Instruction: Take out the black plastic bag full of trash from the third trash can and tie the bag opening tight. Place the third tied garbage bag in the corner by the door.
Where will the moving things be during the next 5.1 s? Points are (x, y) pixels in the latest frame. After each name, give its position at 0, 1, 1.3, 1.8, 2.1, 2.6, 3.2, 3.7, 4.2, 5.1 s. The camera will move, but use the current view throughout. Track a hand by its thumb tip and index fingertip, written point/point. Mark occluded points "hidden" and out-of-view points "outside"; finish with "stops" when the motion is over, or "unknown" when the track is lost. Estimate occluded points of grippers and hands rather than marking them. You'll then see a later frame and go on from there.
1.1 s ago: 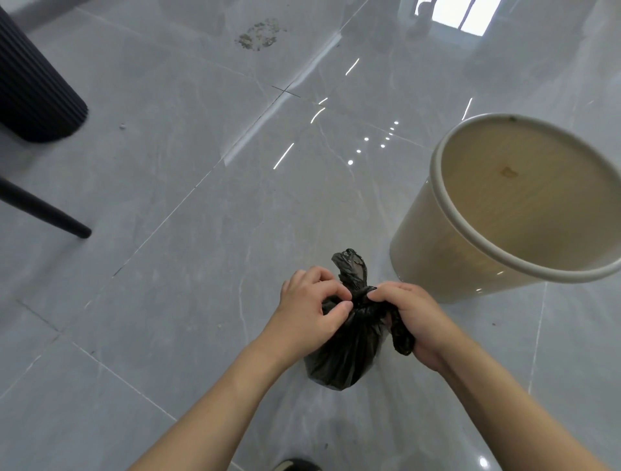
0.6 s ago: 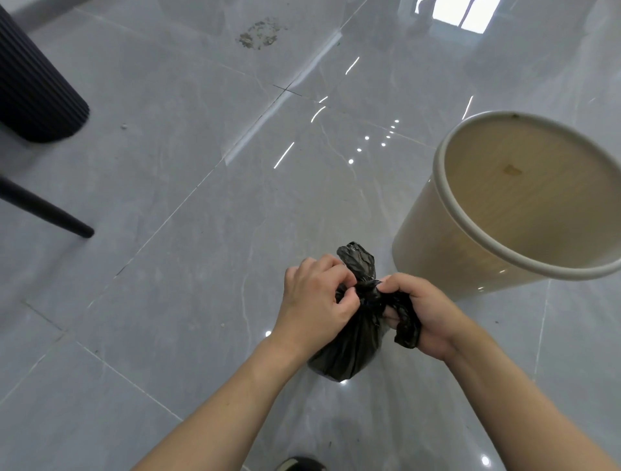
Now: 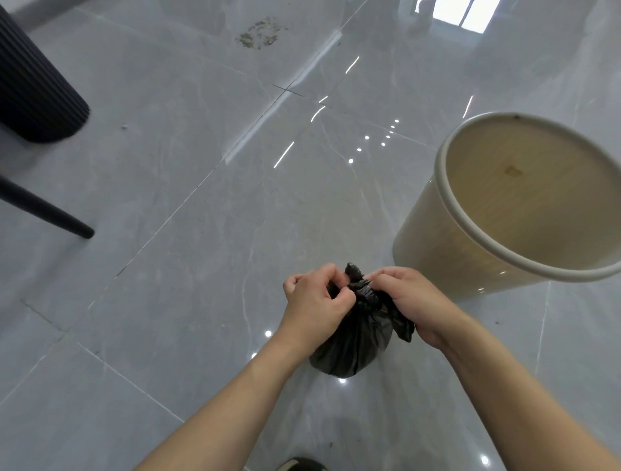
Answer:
black plastic garbage bag: (355, 332) (359, 330) (354, 329) (352, 329) (344, 325) (348, 319) (325, 291) hidden hidden hidden
left hand: (347, 288)/(347, 292) (350, 300)/(351, 286) (329, 300)/(328, 303) (340, 298)/(323, 313) (298, 289)/(286, 301) (310, 284)/(304, 295) (292, 254)/(309, 245) unknown
right hand: (371, 285)/(357, 289) (375, 289)/(364, 296) (375, 288)/(366, 297) (372, 272)/(365, 281) (371, 269)/(379, 289) (376, 296)/(367, 292) (359, 249)/(369, 263) unknown

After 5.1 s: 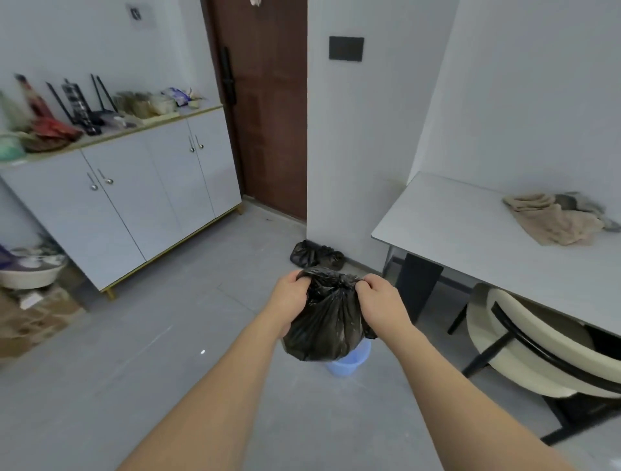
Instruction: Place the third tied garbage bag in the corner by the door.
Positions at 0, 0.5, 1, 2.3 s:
black plastic garbage bag: (328, 318) (288, 234) (281, 180) (341, 256)
left hand: (310, 278)/(323, 278) (276, 209)/(285, 210) (273, 160)/(279, 162) (340, 250)/(343, 253)
right hand: (363, 284)/(364, 298) (312, 209)/(312, 215) (300, 164)/(298, 168) (351, 254)/(348, 255)

